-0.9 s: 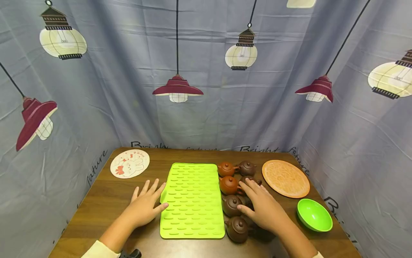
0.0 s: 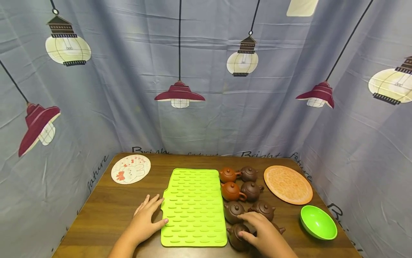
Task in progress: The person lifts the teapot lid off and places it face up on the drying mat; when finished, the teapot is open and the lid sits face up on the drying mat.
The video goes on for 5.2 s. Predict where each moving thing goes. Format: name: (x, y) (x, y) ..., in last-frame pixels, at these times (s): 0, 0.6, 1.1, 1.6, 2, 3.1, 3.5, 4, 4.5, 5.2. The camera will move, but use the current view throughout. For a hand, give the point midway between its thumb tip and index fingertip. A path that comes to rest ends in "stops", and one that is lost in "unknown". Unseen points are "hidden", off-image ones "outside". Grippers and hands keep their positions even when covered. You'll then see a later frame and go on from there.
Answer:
dark brown clay teapot lid: (240, 232) (240, 233) (241, 233) (239, 227) (236, 220) (210, 214) (198, 216) (183, 221) (177, 225) (174, 228)
left hand: (170, 209) (171, 216) stops
right hand: (241, 226) (241, 235) (245, 234) (240, 226) (237, 222) (214, 215) (203, 217) (188, 224) (182, 227) (180, 231)

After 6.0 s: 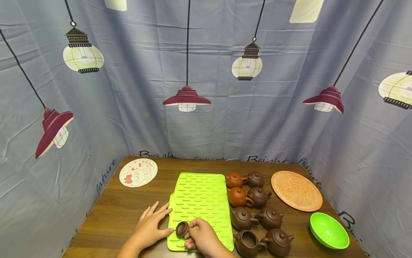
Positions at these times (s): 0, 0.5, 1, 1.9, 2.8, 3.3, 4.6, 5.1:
dark brown clay teapot lid: (280, 237) (280, 237) (280, 237) (280, 237) (280, 237) (280, 236) (279, 229) (275, 228)
right hand: (191, 232) (202, 223) (222, 210) (253, 216) (281, 230) (285, 239) (286, 231) (280, 229)

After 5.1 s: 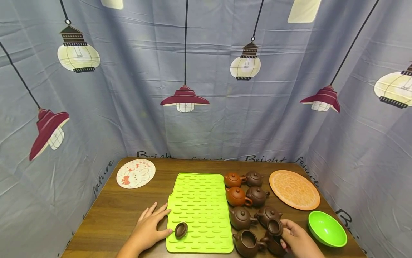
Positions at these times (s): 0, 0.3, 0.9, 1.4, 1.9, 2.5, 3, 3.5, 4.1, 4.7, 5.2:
dark brown clay teapot lid: (275, 227) (272, 224) (262, 217) (247, 215) (228, 215) (213, 220) (205, 226) (204, 231) stops
right hand: (279, 228) (274, 226) (264, 219) (249, 215) (230, 216) (216, 221) (210, 228) (209, 235) (210, 232) (216, 232) (216, 227)

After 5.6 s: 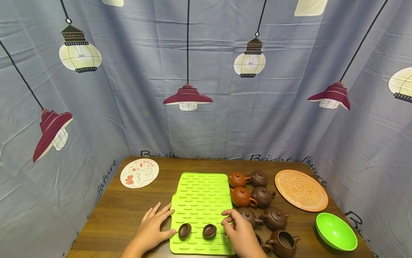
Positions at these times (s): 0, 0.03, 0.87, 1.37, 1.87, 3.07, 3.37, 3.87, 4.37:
dark brown clay teapot lid: (247, 214) (247, 214) (247, 214) (246, 214) (246, 213) (247, 211) (243, 210) (241, 208) (236, 204)
right hand: (225, 219) (226, 218) (247, 209) (249, 212) (251, 216) (254, 211) (253, 211) (250, 208) (240, 204)

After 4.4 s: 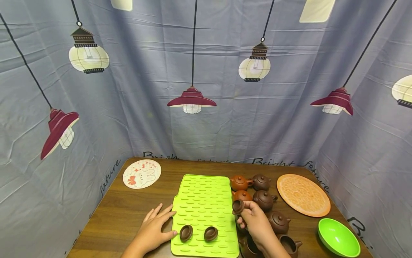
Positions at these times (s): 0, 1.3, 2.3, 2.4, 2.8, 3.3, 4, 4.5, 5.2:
dark brown clay teapot lid: (238, 206) (203, 204) (187, 212) stops
right hand: (242, 207) (206, 204) (192, 213) (192, 216) (193, 217) (196, 216) (198, 214) (205, 205) (227, 200)

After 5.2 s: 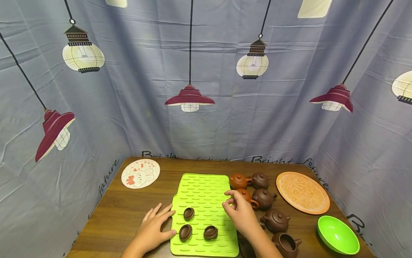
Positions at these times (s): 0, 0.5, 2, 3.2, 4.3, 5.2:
dark brown clay teapot lid: (277, 216) hidden (277, 217) (279, 213) (259, 205) (241, 204)
right hand: (226, 199) (250, 203) (283, 218) (289, 213) (267, 208) (244, 204)

